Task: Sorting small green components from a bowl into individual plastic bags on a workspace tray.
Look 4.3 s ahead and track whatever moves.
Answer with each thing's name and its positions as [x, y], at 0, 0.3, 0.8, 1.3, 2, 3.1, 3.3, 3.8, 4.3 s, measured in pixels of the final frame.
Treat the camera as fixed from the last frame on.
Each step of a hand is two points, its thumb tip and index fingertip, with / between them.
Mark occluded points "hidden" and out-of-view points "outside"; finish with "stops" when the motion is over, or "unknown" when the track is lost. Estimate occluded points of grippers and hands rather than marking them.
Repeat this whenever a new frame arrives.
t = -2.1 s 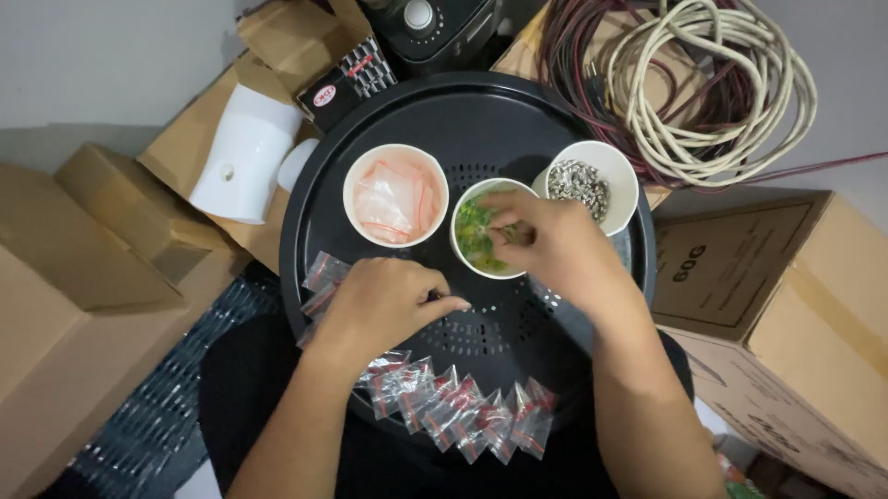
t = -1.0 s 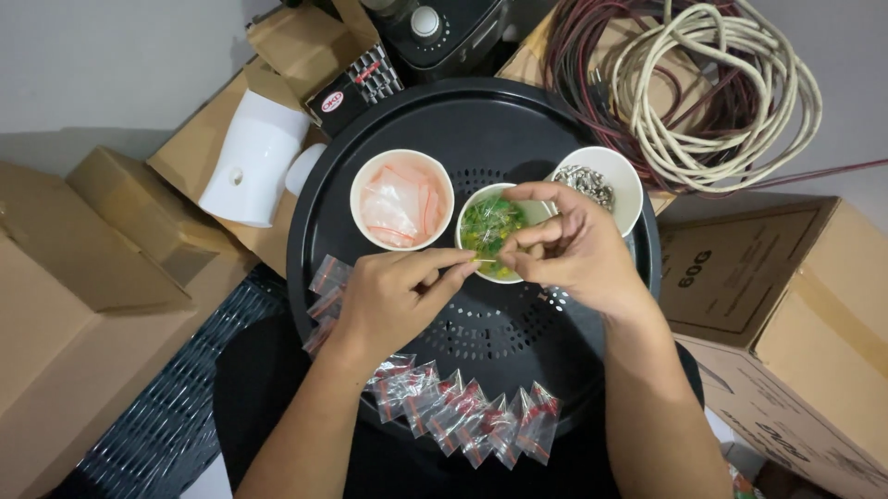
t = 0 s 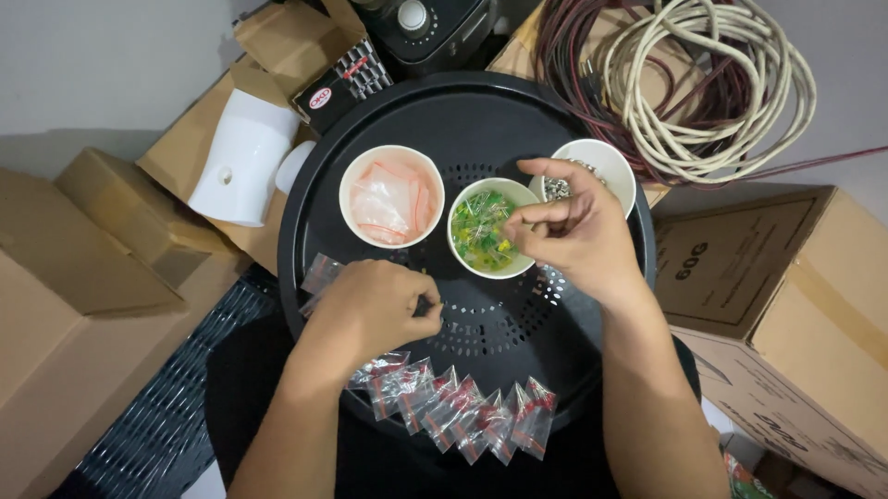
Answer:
left hand: [433, 304]/[426, 315] [435, 302]/[424, 320] [471, 276]/[463, 267] [480, 269]/[468, 257] [478, 265]/[469, 257] [449, 312]/[438, 337] [445, 309]/[432, 333] [471, 306]/[450, 316] [471, 305]/[459, 305]
right hand: [514, 242]/[521, 170] [508, 242]/[517, 170] [506, 243]/[512, 172] [492, 247]/[508, 176] [486, 239]/[519, 167] [503, 226]/[538, 154] [503, 225]/[537, 155] [505, 228]/[504, 201] [496, 237]/[492, 223]

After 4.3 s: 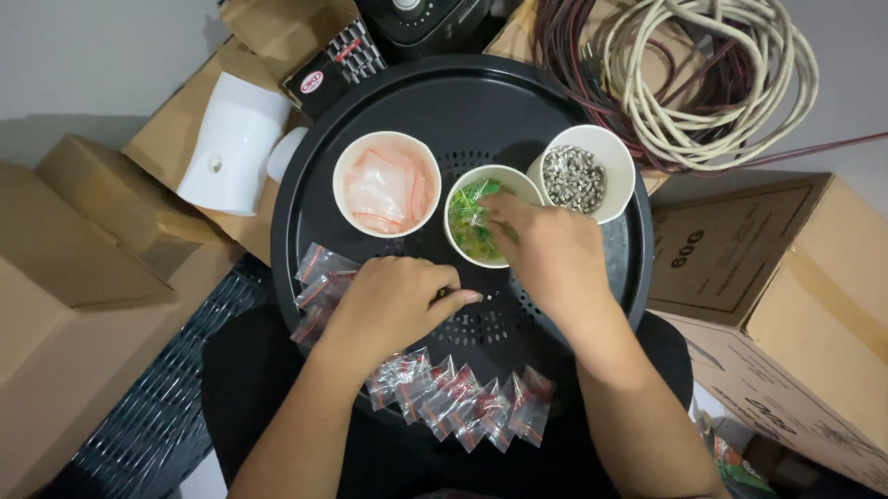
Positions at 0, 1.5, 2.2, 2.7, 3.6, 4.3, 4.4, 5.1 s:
left hand: [470, 297]/[457, 296] [480, 262]/[486, 253] [481, 259]/[484, 253] [478, 255]/[479, 243] [461, 299]/[458, 307] [469, 300]/[473, 300] [467, 298]/[472, 297] [464, 293]/[468, 289]
right hand: [495, 227]/[491, 213] [504, 250]/[497, 201] [493, 252]/[487, 244] [508, 244]/[491, 239] [553, 198]/[548, 189] [487, 218]/[473, 210] [472, 235]/[459, 222] [479, 237]/[466, 225]

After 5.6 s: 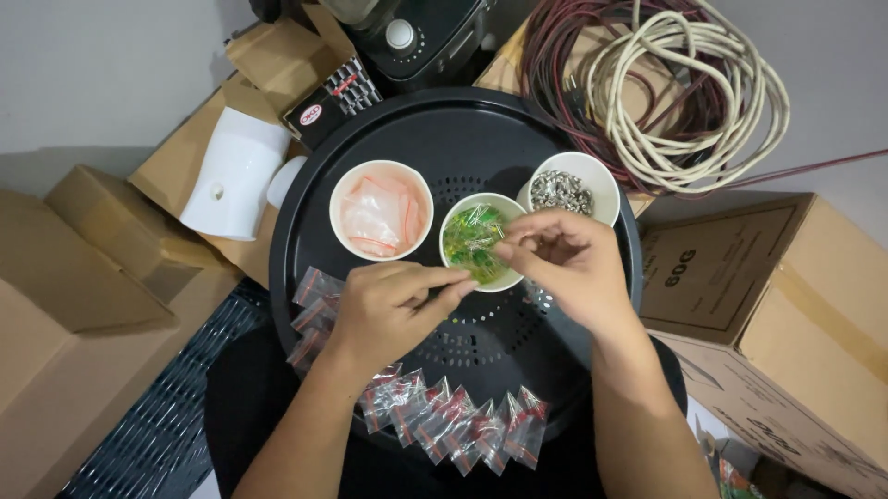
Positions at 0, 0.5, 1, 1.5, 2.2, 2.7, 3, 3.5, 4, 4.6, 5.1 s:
yellow LED with wire leads: [487, 252] [477, 268] hidden hidden hidden hidden hidden hidden hidden hidden hidden
left hand: [468, 284]/[472, 273] [466, 275]/[474, 267] [453, 320]/[439, 333] [480, 330]/[466, 321] [474, 325]/[461, 317] [471, 315]/[458, 307] [470, 315]/[459, 308] [467, 315]/[457, 306] [465, 315]/[455, 308] [463, 282]/[457, 276] [455, 267]/[455, 256]
right hand: [501, 251]/[505, 227] [491, 271]/[488, 244] [548, 214]/[540, 209] [500, 230]/[493, 214] [457, 235]/[460, 233] [487, 232]/[475, 216] [484, 239]/[471, 226] [473, 250]/[472, 240] [473, 237]/[476, 236] [495, 244]/[493, 239] [486, 254]/[484, 251]

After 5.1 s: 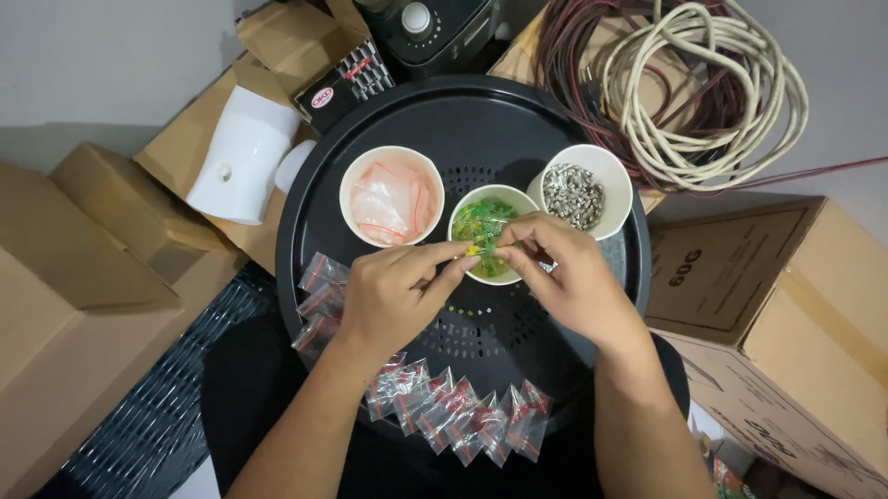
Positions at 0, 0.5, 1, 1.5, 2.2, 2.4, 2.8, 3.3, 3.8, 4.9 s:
yellow LED with wire leads: hidden hidden [492, 226] [487, 227] [477, 244] [475, 254] [464, 264] hidden hidden hidden
green LED with wire leads: hidden hidden hidden hidden [466, 326] [466, 326] [466, 326] hidden hidden [485, 337]
left hand: [468, 258]/[468, 247] [465, 271]/[465, 266] [465, 313]/[458, 324] [468, 311]/[465, 315] [468, 259]/[467, 245] [467, 259]/[472, 246] [461, 267]/[460, 262] [480, 309]/[481, 310] [482, 315]/[483, 310] [471, 335]/[460, 349]
right hand: [499, 246]/[498, 243] [515, 234]/[520, 233] [515, 230]/[521, 233] [511, 232]/[517, 233] [506, 243]/[510, 246] [499, 252]/[496, 248] [506, 237]/[505, 231] [492, 244]/[493, 240] [489, 243]/[491, 240] [504, 230]/[499, 227]

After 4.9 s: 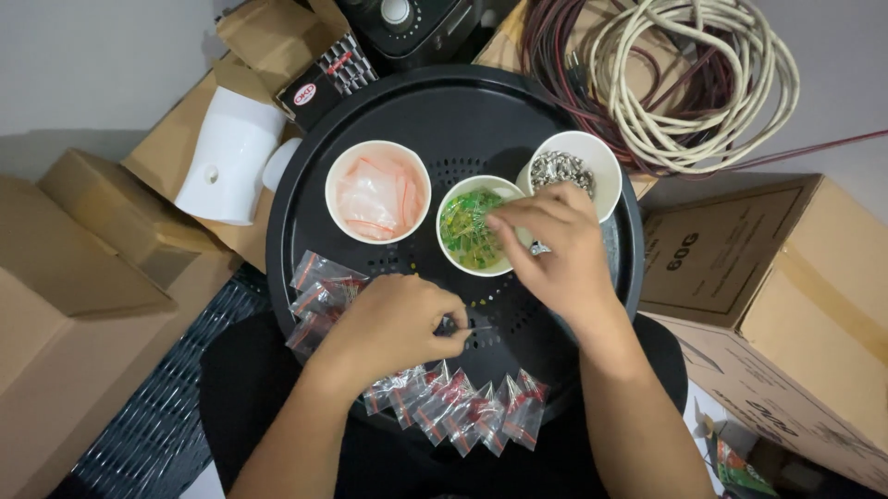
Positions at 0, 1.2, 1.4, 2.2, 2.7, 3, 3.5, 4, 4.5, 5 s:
small clear zip bag: hidden hidden hidden [440, 274] [449, 278] [446, 275] [447, 270] [439, 283] [453, 287] [443, 290]
left hand: [462, 327]/[451, 342] [411, 201]/[396, 197] [421, 212]/[405, 209] [428, 279]/[425, 276] [454, 298]/[445, 273] [447, 286]/[435, 268] [449, 273]/[446, 264] [454, 304]/[444, 266] [467, 316]/[445, 258] [455, 296]/[445, 278]
right hand: [489, 221]/[485, 218] [480, 218]/[481, 223] [472, 225]/[470, 222] [467, 258]/[452, 258] [466, 271]/[458, 262] [456, 278]/[449, 267] [458, 274]/[450, 267] [458, 281]/[456, 271] [473, 285]/[472, 272] [464, 287]/[463, 267]

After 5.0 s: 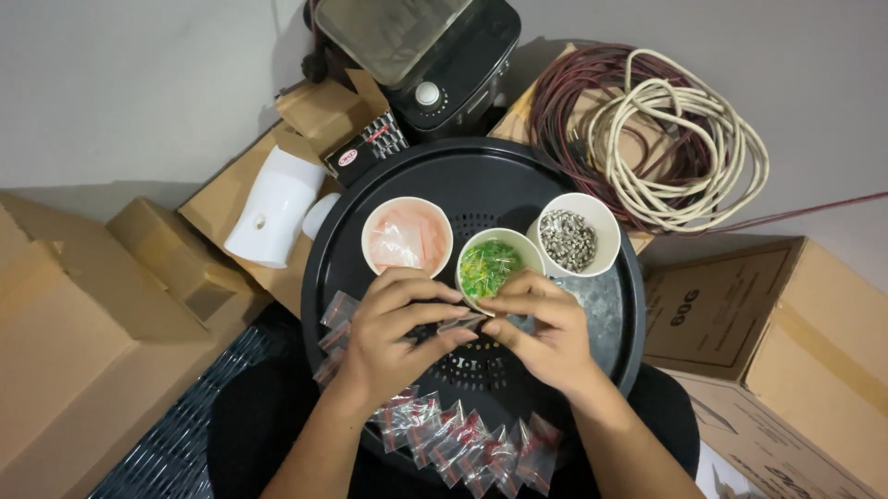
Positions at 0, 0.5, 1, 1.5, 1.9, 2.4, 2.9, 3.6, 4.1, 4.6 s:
small clear zip bag: [463, 323] [430, 311] [440, 315] [438, 314] [429, 310] [454, 312] [451, 311] [441, 314] [433, 312] [424, 314]
small bunch of yellow LEDs: [392, 343] [392, 343] hidden hidden hidden [501, 309] [465, 308] hidden hidden hidden
left hand: [475, 328]/[467, 311] [446, 315]/[436, 295] [453, 316]/[449, 291] [452, 314]/[449, 294] [443, 311]/[435, 287] [465, 320]/[463, 289] [466, 324]/[459, 286] [462, 321]/[453, 285] [454, 317]/[445, 290] [446, 313]/[435, 292]
right hand: [481, 322]/[481, 304] [441, 352]/[447, 350] [454, 336]/[458, 344] [449, 321]/[454, 344] [448, 321]/[443, 314] [508, 313]/[505, 304] [485, 307]/[475, 292] [469, 306]/[461, 293] [484, 303]/[461, 295] [446, 325]/[463, 343]

